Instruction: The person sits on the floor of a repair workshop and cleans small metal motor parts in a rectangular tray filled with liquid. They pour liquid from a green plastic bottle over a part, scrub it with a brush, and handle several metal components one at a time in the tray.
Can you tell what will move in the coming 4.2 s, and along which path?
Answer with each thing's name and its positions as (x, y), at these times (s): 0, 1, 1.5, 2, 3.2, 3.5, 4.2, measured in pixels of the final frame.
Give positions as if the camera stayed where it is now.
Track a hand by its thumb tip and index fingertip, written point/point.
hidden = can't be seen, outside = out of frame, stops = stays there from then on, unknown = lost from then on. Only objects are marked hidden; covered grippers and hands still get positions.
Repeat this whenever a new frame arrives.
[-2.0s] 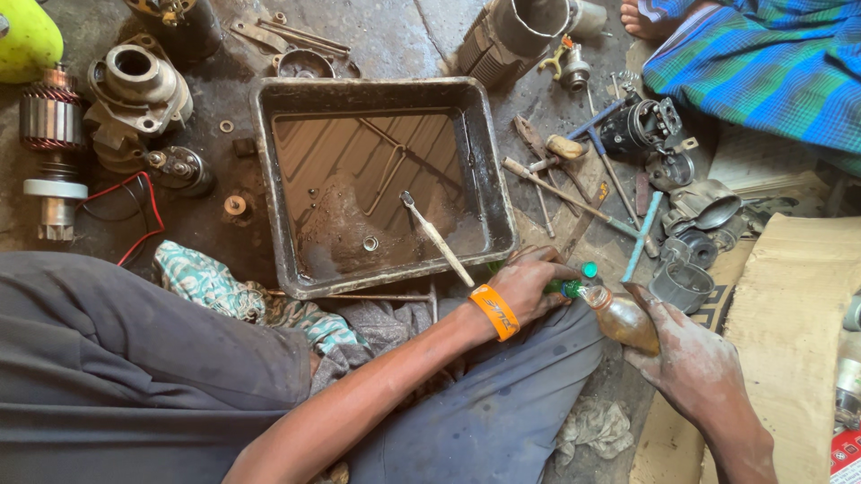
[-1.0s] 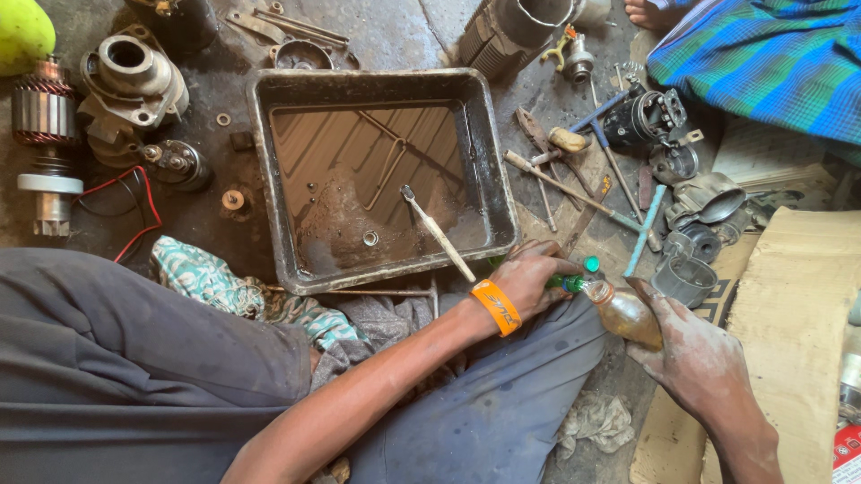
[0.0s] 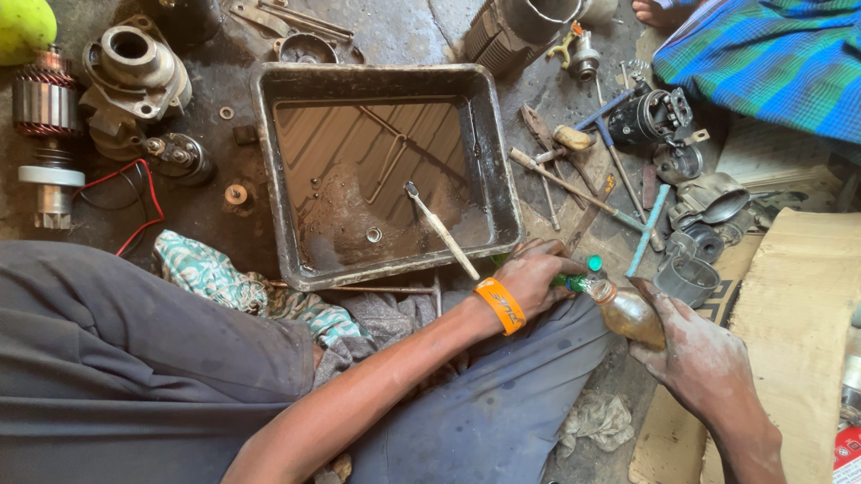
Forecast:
clear glass bottle: (630, 315) (630, 318) (627, 308) (668, 344) hidden hidden hidden
green plastic bottle: (562, 281) (560, 285) (560, 281) (551, 261) (583, 274) (586, 278) (573, 298)
blue bottle cap: hidden hidden hidden hidden (624, 283) (613, 286) (608, 306)
left hand: (571, 296)/(590, 270) (568, 299)/(586, 273) (568, 296)/(584, 272) (570, 282)/(579, 248) (597, 298)/(616, 210) (591, 299)/(616, 209) (588, 319)/(623, 222)
right hand: (632, 353)/(646, 281) (633, 358)/(645, 285) (614, 336)/(650, 287) (663, 334)/(706, 340) (625, 308)/(639, 287) (610, 296)/(614, 271) (615, 314)/(631, 293)

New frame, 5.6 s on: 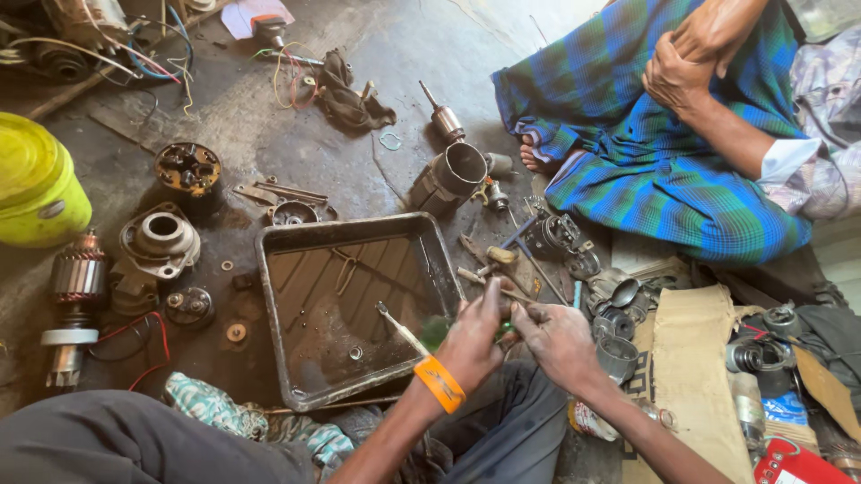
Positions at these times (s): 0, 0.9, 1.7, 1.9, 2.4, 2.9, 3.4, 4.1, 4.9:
green plastic bottle: (447, 329) (484, 286) (488, 286) (488, 286) (488, 286) (488, 286) (487, 286) (452, 305) (459, 301)
blue bottle cap: hidden (512, 272) (511, 273) (511, 273) (511, 273) (511, 273) (507, 272) (423, 296) (427, 292)
white toothbrush: (404, 332) (404, 332) (399, 324) (402, 325) (407, 328) (414, 326) (427, 335) stops
small metal bearing ring: (355, 352) (355, 352) (355, 352) (355, 352) (355, 352) (370, 333) (385, 314) (402, 301) (405, 297)
left hand: (505, 337)/(502, 280) (375, 266)/(343, 213) (246, 194)/(227, 174) (272, 218)/(250, 197) (281, 250)/(247, 218) (356, 346)/(351, 334) (388, 320)/(387, 315) (403, 294)/(403, 291) (412, 286)/(413, 295)
right hand: (515, 310)/(524, 330) (498, 268)/(524, 278) (407, 333)/(415, 304) (407, 337)/(411, 315) (410, 343)/(415, 320) (417, 339)/(424, 320) (486, 299)/(496, 277) (466, 305)/(456, 280) (473, 300)/(459, 274)

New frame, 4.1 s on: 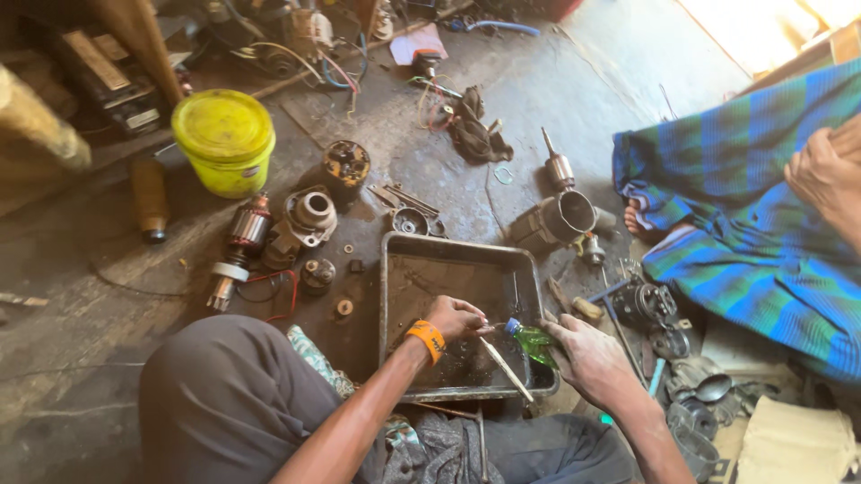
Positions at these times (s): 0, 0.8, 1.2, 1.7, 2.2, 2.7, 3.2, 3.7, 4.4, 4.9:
green plastic bottle: (537, 344) (543, 342) (536, 343) (533, 335) (593, 351) (606, 362) (592, 359) (577, 348) (586, 357) (586, 357)
blue bottle cap: (513, 327) (516, 325) (509, 327) (508, 320) (623, 313) (634, 325) (615, 322) (606, 330) (617, 348) (617, 348)
white toothbrush: (504, 367) (504, 367) (504, 367) (504, 367) (504, 367) (504, 367) (504, 367) (504, 367) (504, 367) (497, 348)
small metal bearing ring: (483, 327) (491, 324) (489, 320) (486, 323) hidden hidden hidden (334, 251) stops
round metal end cover: (409, 223) (409, 223) (409, 223) (409, 223) (409, 223) (409, 223) (409, 223) (402, 228) (431, 305) (445, 303)
left hand: (480, 321)/(481, 318) (495, 315)/(493, 324) (488, 314)/(494, 317) (488, 327)/(488, 318) (502, 293)/(512, 284) (455, 294)/(463, 278) (352, 219)/(352, 220) (378, 211)/(380, 207) (423, 273)/(427, 265) (434, 315)/(446, 279)
right hand: (550, 349)/(545, 322) (558, 346)/(549, 317) (554, 343)/(544, 316) (548, 337)/(542, 313) (599, 337)/(609, 323) (600, 348)/(612, 337) (589, 352)/(600, 342) (576, 359)/(596, 346) (584, 377)/(596, 361) (493, 353)/(498, 336)

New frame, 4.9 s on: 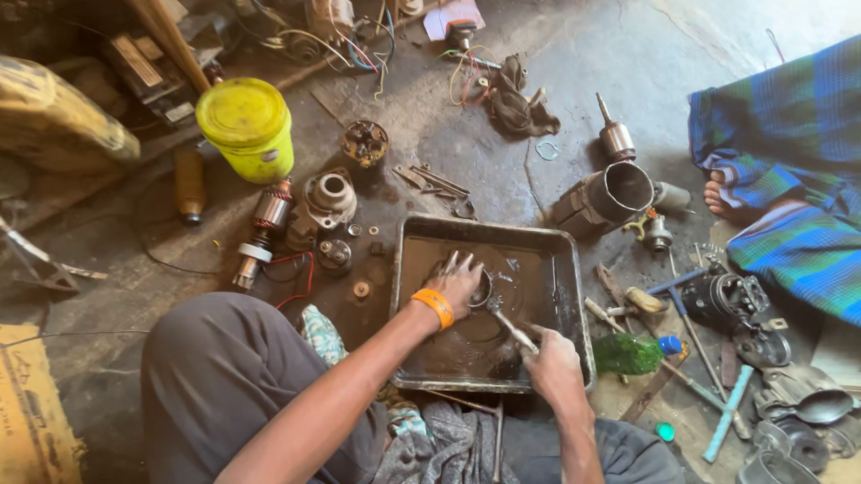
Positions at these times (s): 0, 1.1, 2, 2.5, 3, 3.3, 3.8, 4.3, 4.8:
white toothbrush: (521, 337) (533, 348) (512, 348) (497, 295) (495, 292) (487, 304) (499, 301) stops
round metal end cover: (476, 288) (488, 305) (489, 278) (492, 279) (489, 280) (486, 281) (485, 287) (479, 284) (475, 285)
left hand: (467, 301)/(481, 262) (484, 321)/(497, 277) (477, 300)/(484, 248) (483, 284)/(484, 253) (485, 290)/(479, 253) (484, 289)/(478, 259) (475, 285)/(477, 266) (487, 300)/(481, 273) (482, 299)/(462, 278)
right hand: (528, 343)/(536, 325) (537, 357)/(536, 342) (524, 351)/(526, 338) (512, 322)/(511, 313) (512, 326)/(511, 312) (505, 328)/(505, 317) (512, 329)/(509, 315) (509, 327)/(513, 313) (504, 320)/(509, 306)

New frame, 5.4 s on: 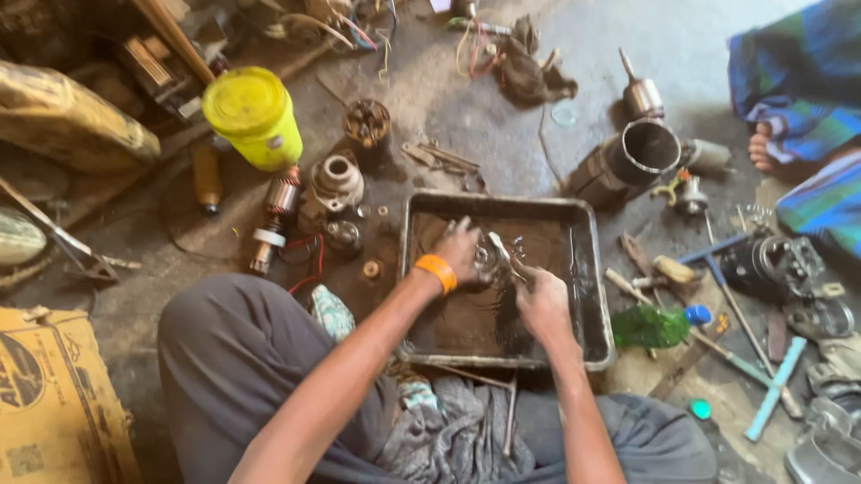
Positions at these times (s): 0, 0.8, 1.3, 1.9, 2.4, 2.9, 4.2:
white toothbrush: (511, 265) (540, 286) (500, 289) (528, 281) (517, 287) (530, 277) (497, 283)
left hand: (482, 267)/(476, 235) (483, 273)/(482, 225) (482, 271)/(482, 214) (490, 283)/(478, 222) (470, 274)/(483, 213) (476, 278)/(496, 223) (473, 261)/(477, 214)
right hand: (516, 286)/(518, 272) (542, 303)/(544, 295) (509, 299)/(507, 287) (536, 293)/(537, 279) (522, 298)/(519, 284) (533, 293)/(537, 282) (507, 290)/(507, 281)

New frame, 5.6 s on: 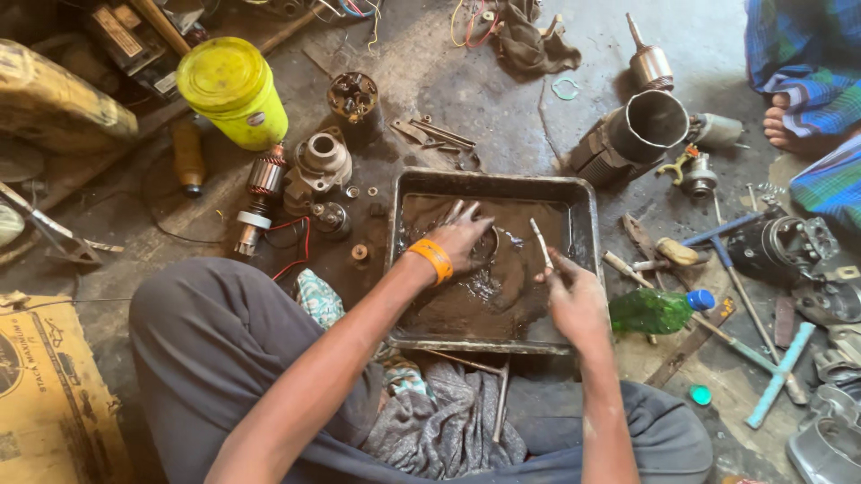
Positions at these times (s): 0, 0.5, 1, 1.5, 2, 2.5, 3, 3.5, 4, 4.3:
white toothbrush: (545, 251) (541, 273) (511, 282) (512, 279) (540, 280) (517, 263) (515, 280) (511, 281) (513, 276) (515, 261)
round metal end cover: (482, 243) (490, 240) (499, 241) (496, 257) (494, 242) (494, 254) stops
left hand: (476, 267)/(494, 216) (482, 263)/(488, 208) (491, 258)/(505, 211) (496, 262)/(517, 218) (470, 260)/(496, 218) (484, 263)/(505, 226) (486, 265)/(499, 230) stops
right hand: (553, 271)/(552, 248) (542, 291)/(544, 272) (523, 292)/(522, 278) (531, 296)/(538, 286) (538, 301)/(549, 282) (518, 276)/(518, 266) (509, 285)/(511, 274) (517, 294)/(521, 284) (516, 283)/(519, 275) (513, 276)/(516, 268)

